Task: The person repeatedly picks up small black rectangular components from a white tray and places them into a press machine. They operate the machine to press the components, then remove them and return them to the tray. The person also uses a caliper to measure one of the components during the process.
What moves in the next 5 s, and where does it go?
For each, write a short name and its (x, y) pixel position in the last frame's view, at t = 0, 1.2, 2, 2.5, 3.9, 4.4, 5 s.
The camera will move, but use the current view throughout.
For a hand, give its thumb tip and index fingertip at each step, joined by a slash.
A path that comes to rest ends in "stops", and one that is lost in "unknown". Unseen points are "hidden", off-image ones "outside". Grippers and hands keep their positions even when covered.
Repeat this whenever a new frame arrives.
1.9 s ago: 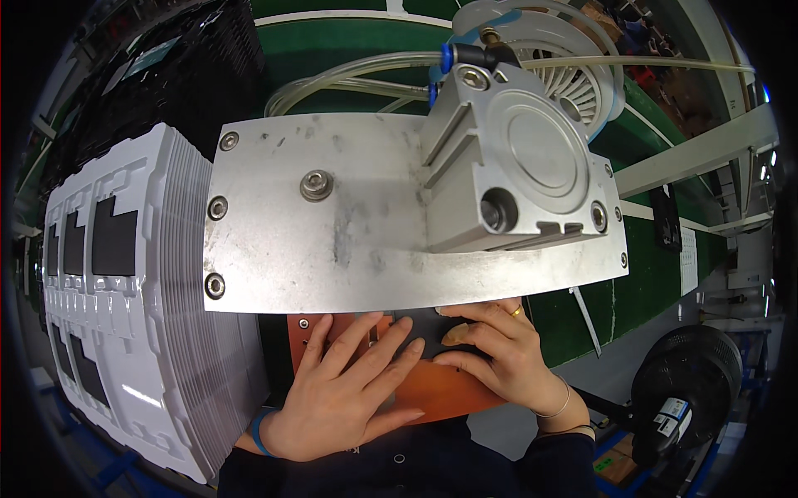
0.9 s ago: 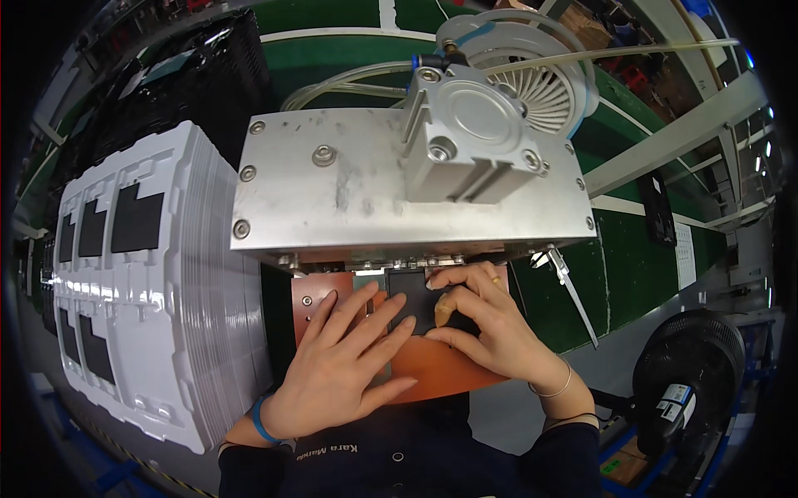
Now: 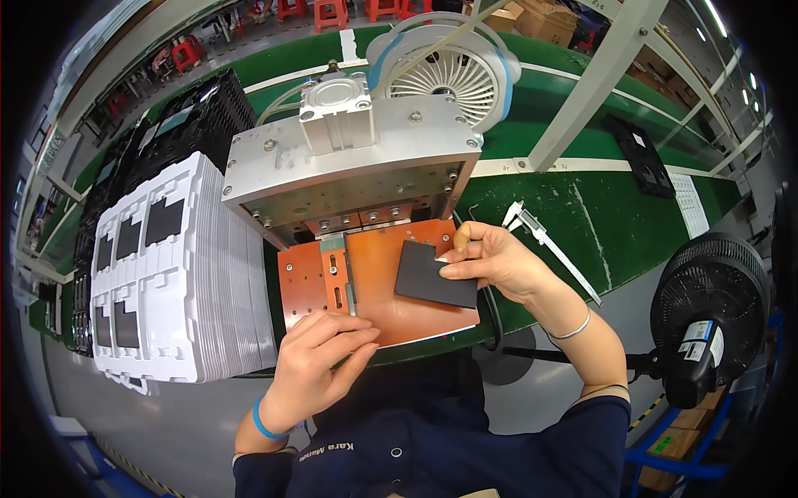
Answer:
black L-shaped component: (431, 278) (337, 351) (337, 292) (345, 295) (339, 293) (340, 286) (352, 279)
digital caliper: (544, 243) (544, 243) (557, 228) (434, 276) (427, 286) stops
left hand: (371, 348)/(373, 335) (334, 372)/(343, 371) (351, 308)/(356, 300) (355, 313)/(363, 308) (354, 311)/(359, 304) (356, 308)/(360, 303) (360, 305)/(362, 299)
right hand: (443, 270)/(460, 254) (444, 245)/(447, 217) (564, 261)/(568, 229) (454, 294)/(456, 255) (446, 303)/(449, 266) (447, 302)/(450, 267) (450, 298)/(453, 262)

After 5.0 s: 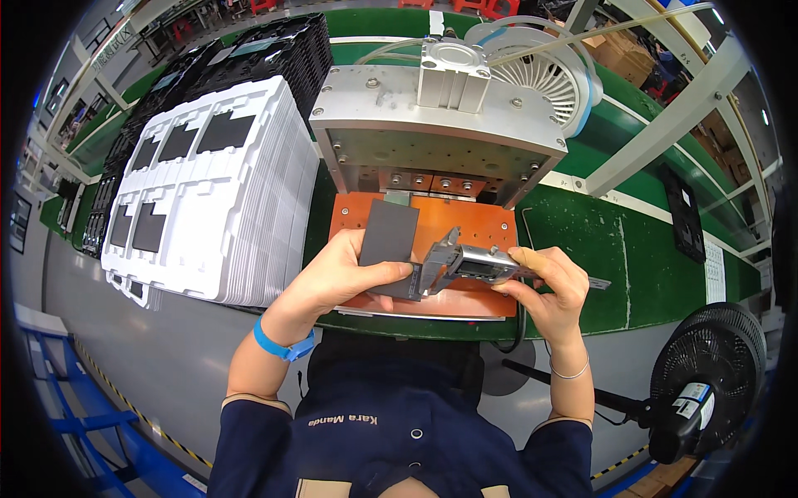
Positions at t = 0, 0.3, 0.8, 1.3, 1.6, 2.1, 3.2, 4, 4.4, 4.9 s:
black L-shaped component: (389, 247) (391, 246) (280, 244) (243, 204) (254, 204) (241, 213) (253, 206) (147, 183) hidden hidden
digital caliper: (480, 264) (483, 262) (609, 255) (594, 262) (588, 261) (586, 271) stops
white plastic tray: (181, 184) (181, 184) (181, 184) (181, 184) (181, 184) (203, 178) (179, 173) (120, 224) (130, 242) (83, 248)
left hand: (408, 266)/(409, 263) (411, 265)/(412, 262) (244, 268)/(260, 230) (189, 280)/(201, 239) (216, 256)/(220, 204) (131, 184)/(128, 192) (110, 147)/(123, 150) (104, 273)/(109, 267) (133, 269)/(118, 278) (90, 191)/(89, 181)
right hand: (494, 284)/(510, 249) (496, 283)/(513, 248) (601, 282)/(621, 255) (590, 263)/(602, 256) (587, 263)/(598, 258) (509, 278)/(519, 264) (459, 279)/(468, 268) (461, 276)/(472, 264) (468, 276)/(477, 265) (397, 223)/(383, 201)

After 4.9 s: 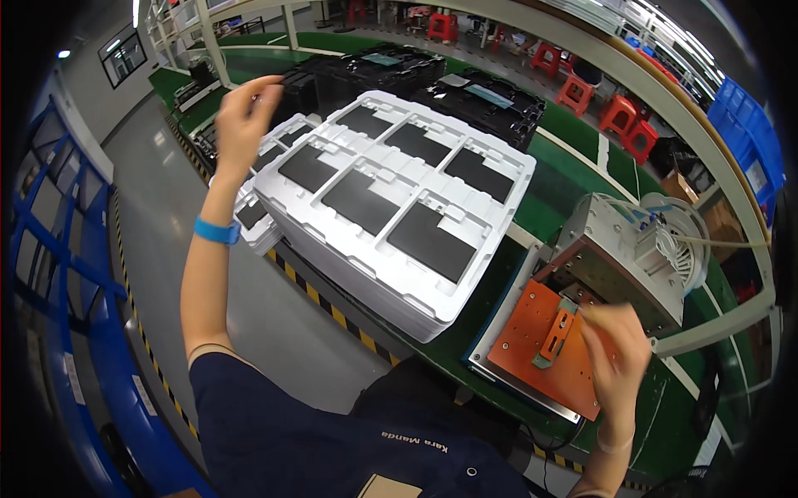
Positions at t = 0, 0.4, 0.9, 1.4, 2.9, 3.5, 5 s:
black L-shaped component: (480, 174) (466, 169) (528, 195) (572, 365) (567, 349) (568, 342) (583, 350)
black L-shaped component: (364, 122) (354, 132) (381, 133) hidden (422, 168) stops
left hand: (271, 100)/(273, 89) (403, 117)/(392, 115) (435, 96)/(400, 111) (513, 240)/(480, 222) (528, 416)/(556, 358) (533, 404)/(554, 356) (547, 375)/(570, 337)
right hand: (581, 327)/(584, 309) (466, 190)/(499, 174) (534, 210)/(549, 184) (576, 371)/(584, 357) (560, 379)/(575, 358) (562, 370)/(577, 350) (576, 367)/(593, 351)

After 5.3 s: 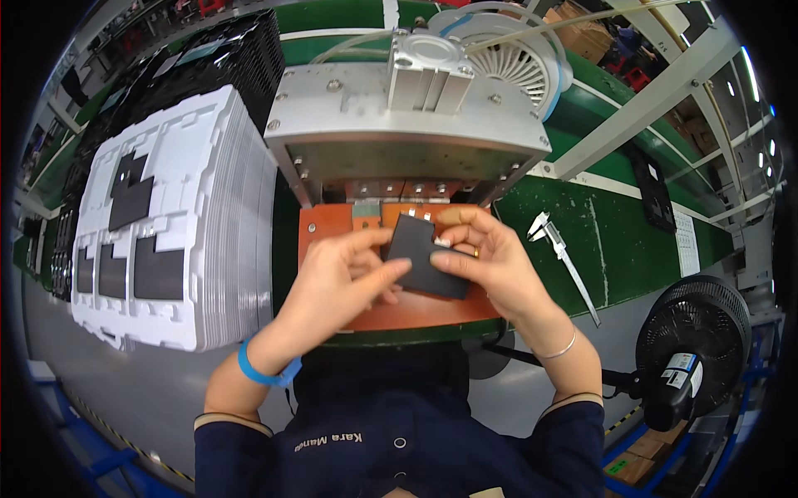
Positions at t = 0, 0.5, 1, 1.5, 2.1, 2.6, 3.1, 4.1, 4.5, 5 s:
black L-shaped component: (424, 260) (421, 284) (415, 342) (404, 388) (405, 387) (386, 385) (308, 403) (270, 435) (266, 425) (232, 416)
left hand: (405, 269)/(399, 244) (395, 290)/(399, 268) (385, 353)/(390, 325) (380, 397)/(385, 372) (374, 387)/(374, 362) (360, 380)/(358, 357) (292, 414)/(283, 394) (258, 441)/(254, 426) (251, 434)/(249, 417) (216, 424)/(211, 411)
right hand: (434, 261)/(435, 227) (442, 238)/(437, 242) (446, 326)/(438, 324) (433, 366)/(426, 364) (417, 362)/(415, 368) (416, 397)/(404, 350) (391, 380)/(389, 376) (442, 362)/(441, 362) (466, 199)/(466, 193) (468, 200)/(469, 194)

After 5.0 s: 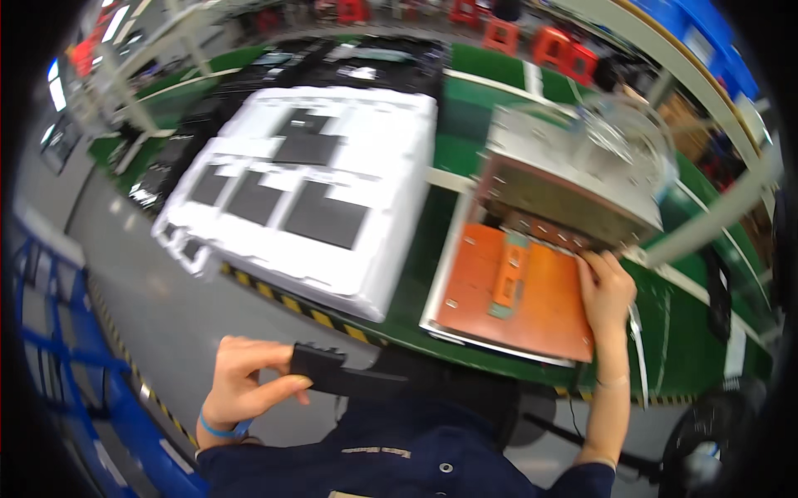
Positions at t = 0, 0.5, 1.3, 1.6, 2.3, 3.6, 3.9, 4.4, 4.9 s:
black L-shaped component: (337, 373) (229, 116) hidden hidden (253, 122) stops
black L-shaped component: (305, 148) (305, 148) (287, 152) (280, 146) (535, 305) (531, 302) (535, 280) (533, 290) (531, 294)
left hand: (303, 378)/(305, 364) (209, 115)/(210, 111) (250, 148)/(253, 125) (248, 141)/(254, 123) (471, 379)/(494, 348) (500, 385)/(517, 317) (513, 365)/(526, 296) (513, 367)/(526, 306) (510, 365)/(525, 308)
right hand: (583, 261)/(585, 256) (597, 263)/(597, 254) (290, 180)/(302, 144) (286, 164)/(292, 139) (548, 305)/(554, 289) (536, 334)/(548, 305) (540, 309)/(549, 283) (538, 316)/(549, 291) (539, 316)/(549, 294)

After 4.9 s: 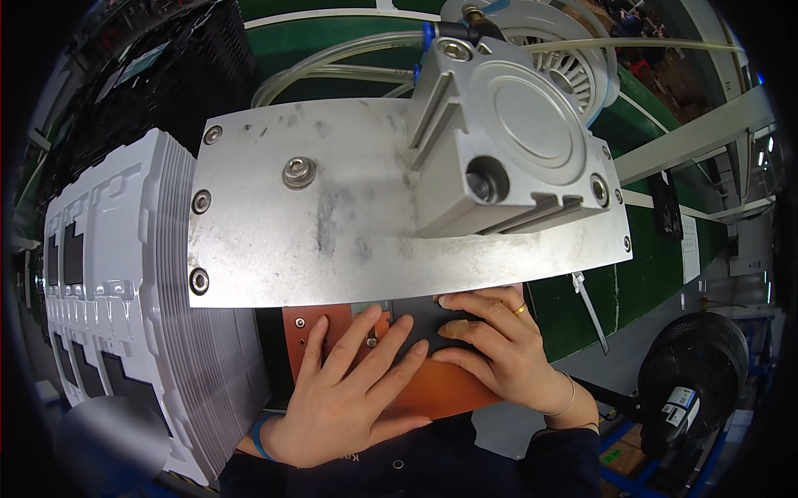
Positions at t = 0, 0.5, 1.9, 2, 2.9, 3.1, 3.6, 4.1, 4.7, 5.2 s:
black L-shaped component: (424, 324) (419, 312) (408, 435) (400, 446) (115, 241) stops
black L-shaped component: (72, 255) (72, 255) (72, 255) (72, 255) (72, 255) (72, 255) (90, 227) (88, 371) (427, 360) (417, 361)
black L-shaped component: (86, 373) (86, 373) (86, 373) (86, 373) (86, 373) (108, 379) (110, 377) (123, 323) (115, 306) (115, 306)
left hand: (422, 423)/(419, 354) (419, 412)/(417, 347) (390, 449)/(382, 444) (384, 463)/(368, 460) (68, 283)/(63, 282) (99, 339)/(92, 340) (102, 338)/(98, 343) (122, 276)/(112, 278) outside/(329, 496) (406, 424)/(415, 380)
right hand: (441, 357)/(448, 330) (442, 349)/(449, 325) (501, 296)/(502, 268) (495, 286)/(495, 255) (409, 396)/(407, 390) (150, 339)/(141, 320) (96, 252)/(108, 198) (149, 352)/(94, 308) (439, 342)/(439, 328) (433, 340)/(415, 314)

